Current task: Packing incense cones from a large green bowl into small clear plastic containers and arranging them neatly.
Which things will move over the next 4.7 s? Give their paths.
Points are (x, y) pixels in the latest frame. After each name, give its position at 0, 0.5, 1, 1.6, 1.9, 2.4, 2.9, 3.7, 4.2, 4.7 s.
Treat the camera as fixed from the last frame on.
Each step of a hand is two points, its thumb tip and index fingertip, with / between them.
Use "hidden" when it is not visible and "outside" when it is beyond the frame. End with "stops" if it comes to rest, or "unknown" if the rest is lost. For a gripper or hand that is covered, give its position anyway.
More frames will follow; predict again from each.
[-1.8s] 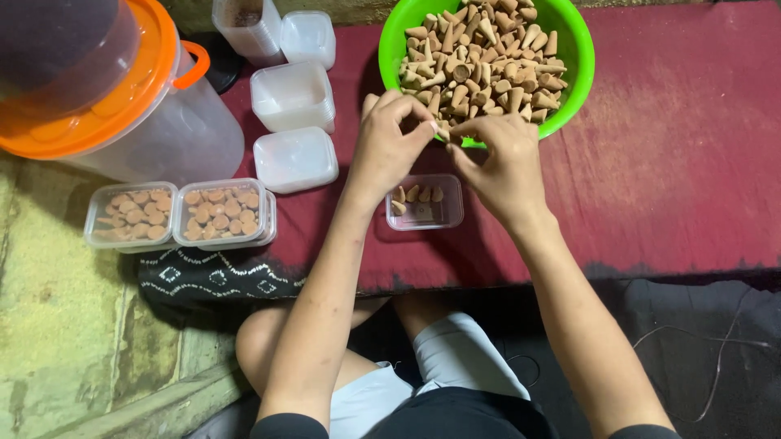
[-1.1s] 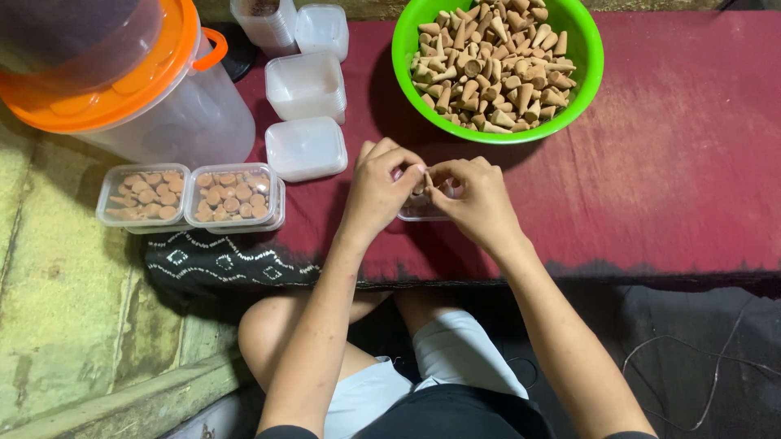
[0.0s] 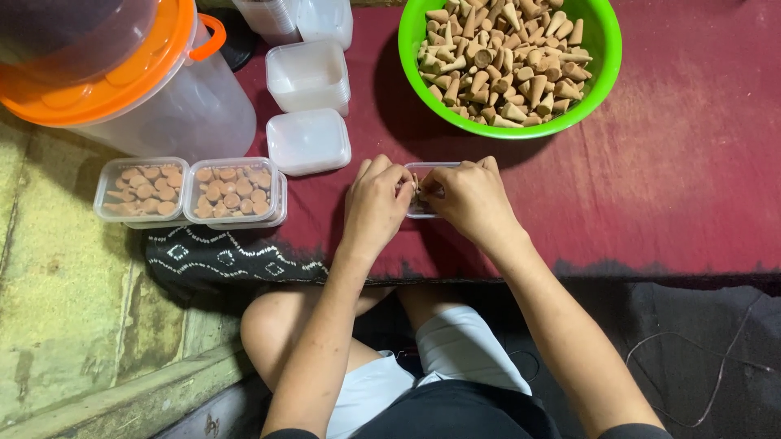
left hand: (409, 186)/(406, 186) (410, 185)/(406, 182) (420, 179)/(415, 180) (414, 176)/(426, 172) (396, 169)/(401, 156) (386, 167)/(387, 179) (382, 167)/(385, 178) (387, 167)/(390, 175) (381, 160)/(386, 173) (437, 74)/(440, 61)
right hand: (432, 197)/(433, 189) (439, 190)/(437, 182) (482, 176)/(479, 161) (474, 178)/(457, 166) (477, 175)/(467, 154) (481, 172)/(472, 153) (480, 173)/(470, 156) (478, 174)/(468, 158) (508, 171)/(495, 154) (476, 67)/(471, 56)

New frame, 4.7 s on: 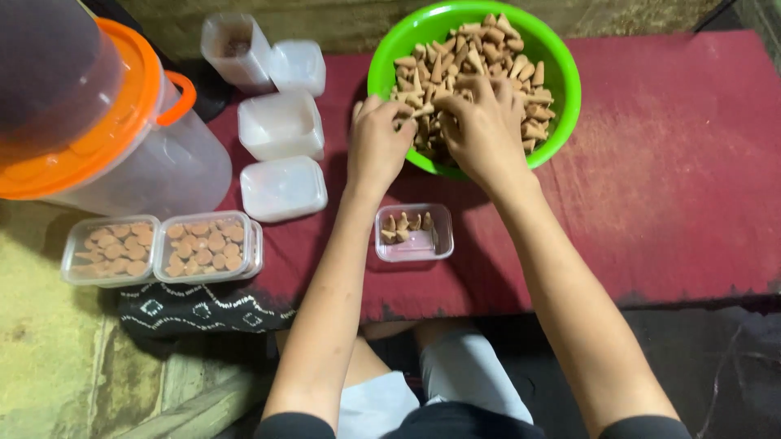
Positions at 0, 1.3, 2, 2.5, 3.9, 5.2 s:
tan incense cone: (422, 111) (420, 213) (410, 235) (407, 234) (414, 241) (414, 241)
left hand: (408, 122)/(410, 110) (412, 209)/(412, 207) (399, 237)/(395, 233) (400, 236)/(398, 236) (370, 219)/(372, 210) (389, 160)/(386, 161)
right hand: (444, 116)/(438, 106) (424, 222)/(421, 212) (421, 245)/(421, 238) (417, 246)/(418, 236) (459, 224)/(452, 212) (471, 158)/(457, 150)

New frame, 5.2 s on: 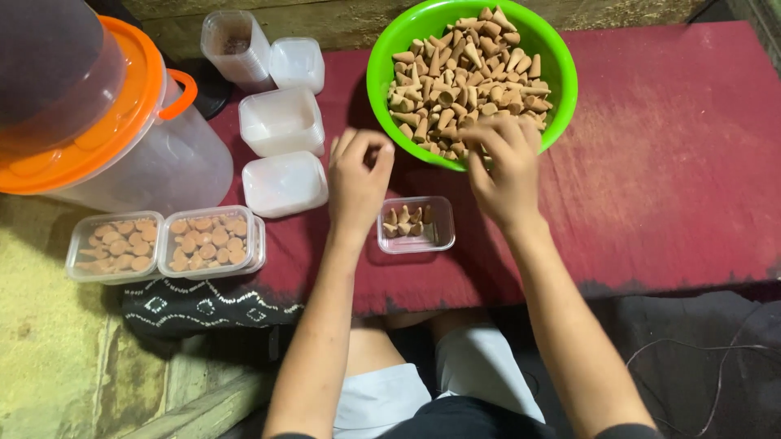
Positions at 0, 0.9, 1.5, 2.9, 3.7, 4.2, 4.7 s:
tan incense cone: hidden (421, 107) (431, 199) (425, 218) (427, 225) stops
left hand: (390, 147)/(387, 148) (405, 109)/(407, 102) (420, 191)/(424, 189) (418, 227)/(415, 225) (417, 226)/(413, 222) (380, 216)/(380, 212) (386, 220)/(387, 224)
right hand: (472, 143)/(458, 135) (440, 118)/(438, 94) (430, 210)/(428, 190) (428, 234)/(435, 225) (453, 229)/(445, 210) (448, 237)/(445, 211) (435, 259)/(441, 205)

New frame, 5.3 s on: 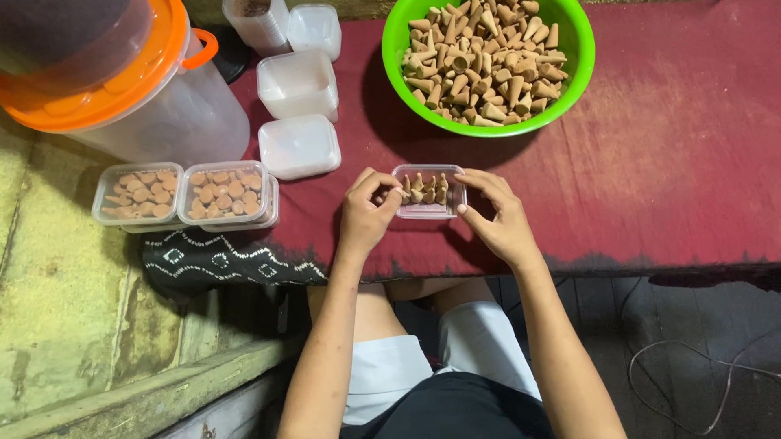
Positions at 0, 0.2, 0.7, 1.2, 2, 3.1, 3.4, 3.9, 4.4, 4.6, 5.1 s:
tan incense cone: hidden hidden hidden hidden hidden (432, 50) (435, 62) (438, 149) (419, 189) (414, 191) (409, 201)
left hand: (398, 193)/(400, 189) (393, 186)/(395, 181) (378, 176)/(376, 187) (376, 178)/(377, 193) (409, 67)/(408, 68) (416, 58)/(413, 55) (418, 74)/(414, 70) (425, 159)/(425, 147) (414, 197)/(414, 188) (412, 201)/(415, 184) (405, 201)/(406, 196)
right hand: (458, 207)/(456, 176) (459, 206)/(459, 173) (489, 184)/(478, 176) (489, 188)/(474, 188) (474, 78)/(462, 75) (455, 62)/(452, 52) (453, 66)/(450, 54) (449, 148)/(444, 137) (421, 190)/(418, 180) (416, 195)/(416, 181) (421, 208)/(417, 199)

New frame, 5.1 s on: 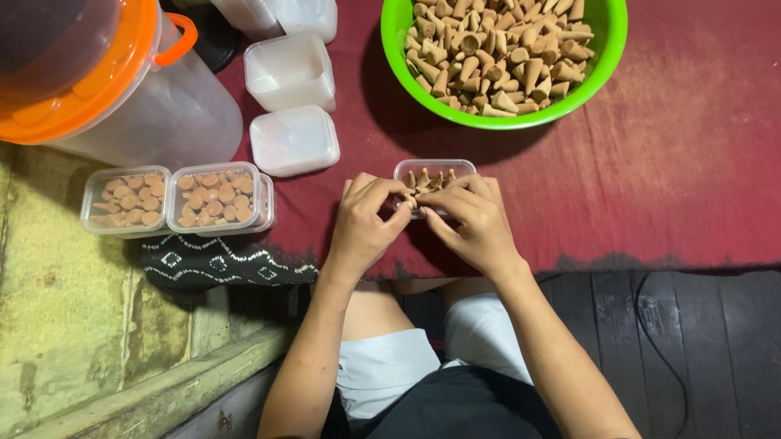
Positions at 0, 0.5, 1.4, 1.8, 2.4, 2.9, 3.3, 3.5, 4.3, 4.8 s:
left hand: (407, 202)/(407, 197) (403, 201)/(404, 200) (404, 205)/(401, 204) (405, 206)/(399, 207) (416, 190)/(408, 185) (402, 217)/(413, 215) (403, 215)/(414, 216) (403, 210)/(413, 208) (401, 197)/(404, 189) (414, 200)/(416, 191)
right hand: (425, 210)/(420, 200) (419, 211)/(418, 201) (417, 214)/(419, 204) (459, 184)/(453, 164) (468, 181)/(467, 168) (466, 186)/(453, 183) (461, 186)/(449, 189) (461, 186)/(449, 186) (459, 191)/(450, 184) (450, 196)/(448, 188)

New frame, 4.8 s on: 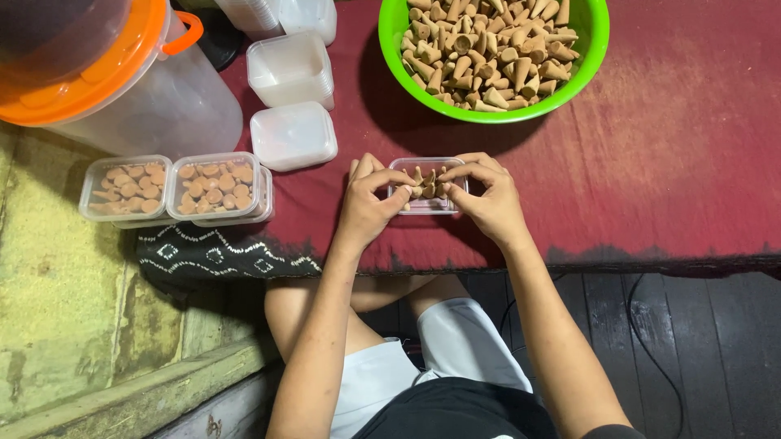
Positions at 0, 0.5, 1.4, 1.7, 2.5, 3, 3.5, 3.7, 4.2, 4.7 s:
left hand: (410, 192)/(413, 184) (405, 188)/(405, 184) (420, 185)/(420, 180) (434, 185)/(428, 184) (447, 194)/(447, 192) (448, 191)/(442, 191) (449, 188)/(444, 190) (449, 188)/(445, 190) (450, 188)/(445, 185) (399, 180)/(395, 161)
right hand: (446, 189)/(443, 181) (446, 188)/(445, 183) (450, 188)/(446, 181) (453, 185)/(447, 179) (465, 180)/(455, 163) (465, 178)/(455, 163) (464, 176)/(455, 164) (465, 177)/(454, 165) (465, 177)/(456, 165) (458, 179)/(452, 163)

